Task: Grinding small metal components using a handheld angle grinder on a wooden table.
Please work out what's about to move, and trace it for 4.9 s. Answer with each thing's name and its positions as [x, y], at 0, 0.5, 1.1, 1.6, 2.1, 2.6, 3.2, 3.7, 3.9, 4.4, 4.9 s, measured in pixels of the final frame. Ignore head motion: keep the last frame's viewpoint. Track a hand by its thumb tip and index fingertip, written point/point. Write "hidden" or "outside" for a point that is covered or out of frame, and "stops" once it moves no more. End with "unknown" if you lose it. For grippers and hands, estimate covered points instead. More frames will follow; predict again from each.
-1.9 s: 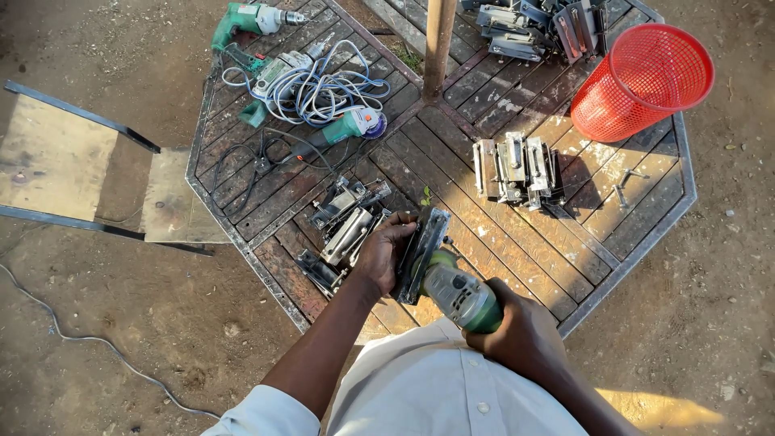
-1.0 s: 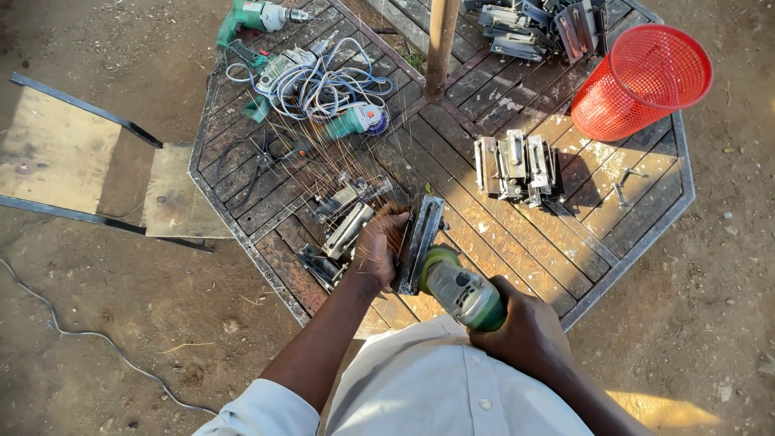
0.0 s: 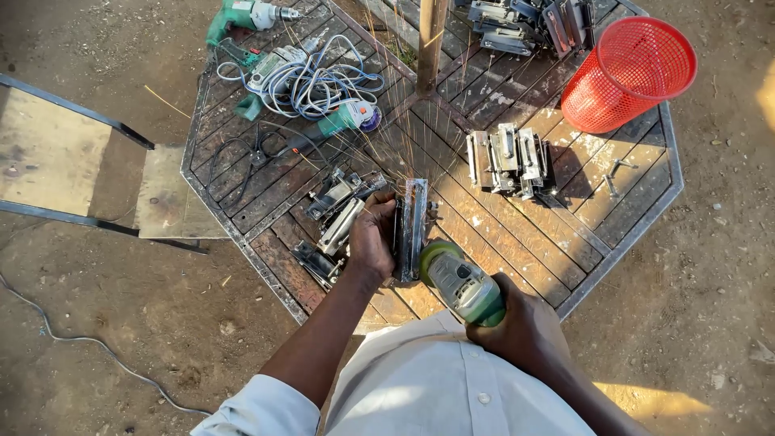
green angle grinder with yellow-green disc: [465, 287] [465, 288] [476, 282] [471, 283] [472, 277] [494, 251] [491, 255] [497, 251] [498, 258] [479, 273] [481, 279]
rectangular metal latch: [412, 230] [408, 232] [409, 224] [400, 213] [416, 232] [411, 244] [418, 233] [411, 247] [406, 233] [410, 228] [399, 221]
left hand: [398, 204]/[396, 195] [393, 207]/[391, 198] [387, 202]/[390, 192] [377, 198]/[375, 190] [401, 211]/[403, 201] [409, 232]/[412, 220] [418, 241]/[421, 225] [405, 235]/[412, 223] [392, 212]/[398, 202] [402, 198]/[400, 199] [388, 195]/[387, 209]
right hand: [472, 328]/[489, 299] [473, 332]/[490, 301] [473, 321]/[496, 297] [473, 321]/[492, 294] [472, 315]/[492, 289] [487, 293]/[509, 279] [479, 299]/[497, 277] [483, 295]/[495, 267] [487, 300]/[497, 280] [478, 320]/[486, 293] [482, 325]/[486, 288]

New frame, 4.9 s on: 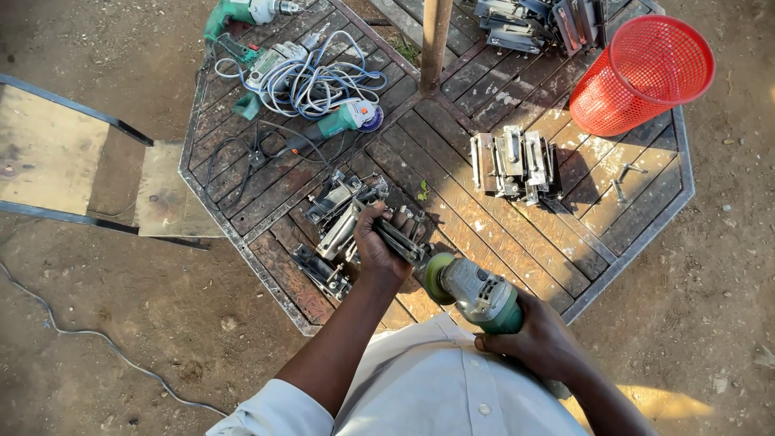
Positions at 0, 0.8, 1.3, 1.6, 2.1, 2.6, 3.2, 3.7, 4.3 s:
green angle grinder with yellow-green disc: [480, 294] [491, 296] [501, 310] [522, 307] [549, 298] [568, 285] [542, 284] [521, 289] [435, 303]
rectangular metal latch: [395, 236] [405, 240] [414, 244] [409, 228] [451, 154] [482, 171] stops
rectangular metal latch: hidden hidden hidden hidden hidden [386, 268] [400, 259] [377, 271] [346, 276]
rectangular metal latch: hidden hidden hidden hidden hidden hidden [412, 265] [412, 286] [412, 286]
left hand: [386, 206]/[384, 219] [389, 210]/[427, 193] [395, 210]/[414, 205] [423, 226]/[412, 226] [470, 171]/[435, 138] [487, 210]/[464, 177] [402, 261]/[384, 264] [371, 263]/[376, 263] [345, 260]/[360, 253]
right hand: [479, 344]/[484, 303] [484, 347]/[487, 309] [497, 358]/[496, 322] [511, 355]/[513, 316] [538, 342]/[539, 318] [556, 327]/[555, 311] [534, 325]/[527, 296] [506, 337]/[487, 314] [420, 350]/[449, 320]

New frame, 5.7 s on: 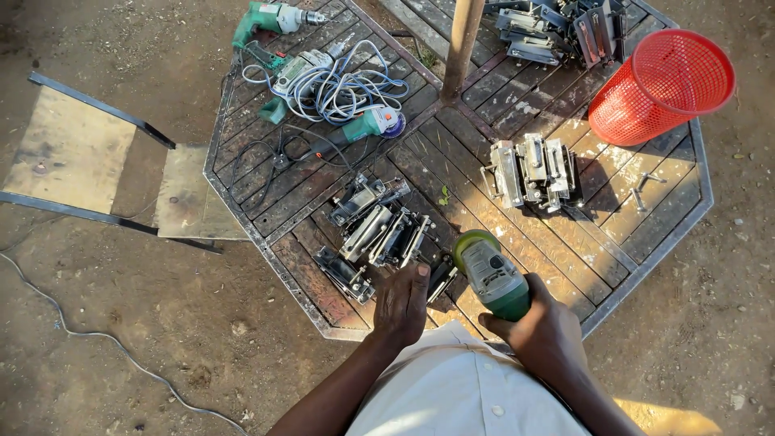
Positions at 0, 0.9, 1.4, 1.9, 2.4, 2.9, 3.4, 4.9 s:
green angle grinder with yellow-green disc: [494, 277] [483, 289] [489, 289] [519, 280] [499, 283] [491, 280] [492, 275] [499, 264]
rectangular metal latch: [426, 281] [435, 268] [438, 268] [426, 280] [435, 278] [433, 255] [440, 200] [445, 195]
left hand: [420, 269]/[422, 293] [418, 257]/[418, 281] [421, 254]/[419, 281] [423, 249]/[420, 250] [433, 245]/[425, 250] [417, 227]/[430, 237] [419, 208]/[417, 202] [420, 217]/[419, 197]
right hand: [482, 322]/[517, 297] [482, 332]/[506, 306] [486, 332]/[508, 308] [500, 320]/[533, 305] [495, 326]/[517, 298] [485, 324]/[509, 300] [483, 327]/[478, 294] [490, 320]/[490, 293]

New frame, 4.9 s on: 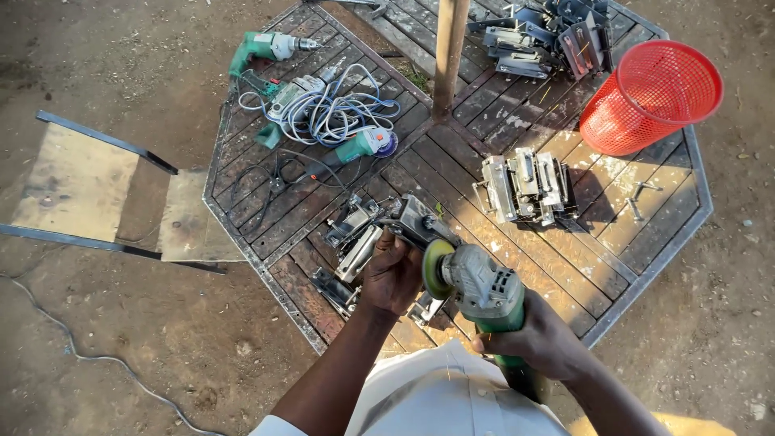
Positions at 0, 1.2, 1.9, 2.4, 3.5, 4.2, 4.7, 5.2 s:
green angle grinder with yellow-green disc: [484, 288] [464, 279] [479, 286] [481, 293] [483, 284] [497, 305] [500, 303] [496, 325]
rectangular metal latch: [421, 226] [401, 226] [399, 226] [388, 231] [406, 242] [420, 257] [432, 269] [399, 251]
left hand: [404, 243]/[403, 224] [384, 246]/[374, 235] [375, 232]/[366, 219] [363, 233]/[355, 219] [387, 237]/[385, 221] [400, 247]/[406, 238] [414, 257]/[416, 244] [367, 238]/[374, 240]
right hand: [477, 345]/[477, 317] [462, 337]/[450, 309] [467, 336]/[467, 298] [471, 347]/[474, 311] [470, 339]/[481, 312] [481, 360]/[494, 332] [478, 359]/[497, 323] [492, 379]/[503, 331]

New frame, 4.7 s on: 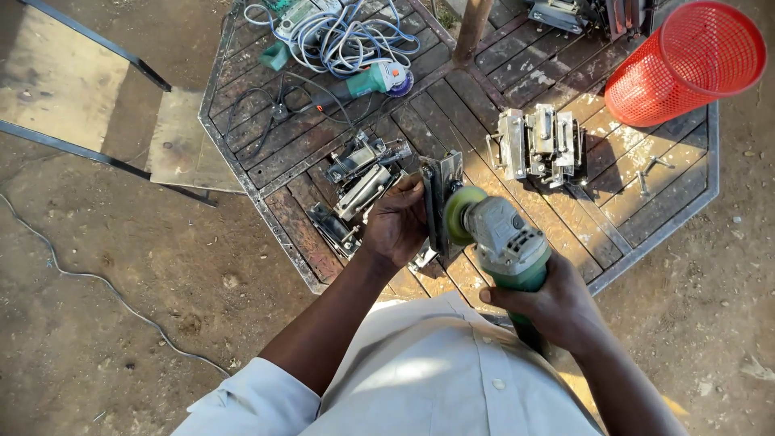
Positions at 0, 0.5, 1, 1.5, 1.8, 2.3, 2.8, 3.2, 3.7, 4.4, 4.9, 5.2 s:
green angle grinder with yellow-green disc: [507, 243] [498, 266] [503, 260] [505, 250] [501, 243] [488, 246] [506, 236] [507, 225] [515, 224] [505, 245] [520, 245] [512, 254]
rectangular metal latch: [442, 203] [411, 180] [427, 183] [438, 177] [437, 178] [432, 173] [419, 178] [443, 181] [438, 136] [427, 142] [425, 148] [418, 144]
left hand: [424, 190]/[429, 175] [378, 163]/[386, 165] [399, 173]/[398, 169] [403, 184]/[412, 174] [395, 186]/[424, 155] [401, 173]/[403, 176] [398, 168]/[405, 150] [419, 155]/[429, 154] [412, 125]/[416, 119] [399, 128]/[403, 122] [400, 148]/[402, 129] [389, 146]/[394, 127]
right hand: [478, 294]/[500, 265] [489, 316]/[504, 274] [492, 312]/[499, 282] [494, 306]/[490, 276] [486, 300]/[484, 270] [478, 297]/[478, 261] [487, 281]/[510, 260] [488, 268]/[518, 250] [494, 271]/[523, 249] [483, 295]/[508, 264] [497, 295]/[509, 263] [489, 308]/[500, 283]

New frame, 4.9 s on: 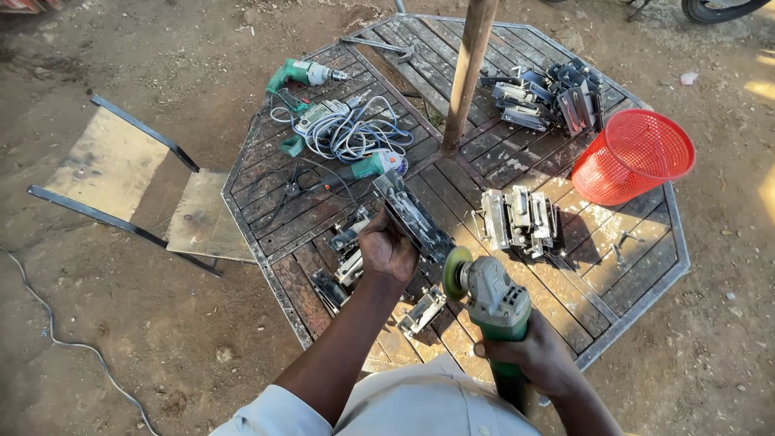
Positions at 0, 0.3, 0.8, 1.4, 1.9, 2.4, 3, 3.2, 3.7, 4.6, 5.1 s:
green angle grinder with yellow-green disc: [496, 302] [490, 309] [486, 300] [469, 297] [469, 303] [474, 300] [487, 284] [477, 289] [482, 277] [498, 290] [498, 300]
rectangular metal latch: [413, 218] [408, 215] [410, 229] [400, 245] [402, 243] [426, 239] [418, 251] [426, 259] [436, 283] [373, 259] [368, 262]
left hand: [392, 217]/[394, 203] [384, 217]/[387, 201] [387, 218]/[392, 210] [390, 235]/[388, 226] [384, 236]/[385, 230] [405, 248]/[403, 246] [402, 243]/[404, 235] [412, 246]/[419, 238] [433, 263]/[442, 257] [376, 274]/[377, 257] [341, 295]/[374, 291]
right hand: [478, 348]/[489, 318] [471, 359]/[481, 336] [470, 347]/[478, 322] [464, 337]/[491, 314] [470, 344]/[493, 321] [468, 340]/[491, 320] [478, 323]/[504, 310] [473, 328]/[496, 310] [471, 317]/[500, 298] [486, 334]/[511, 321] [489, 341]/[513, 325]

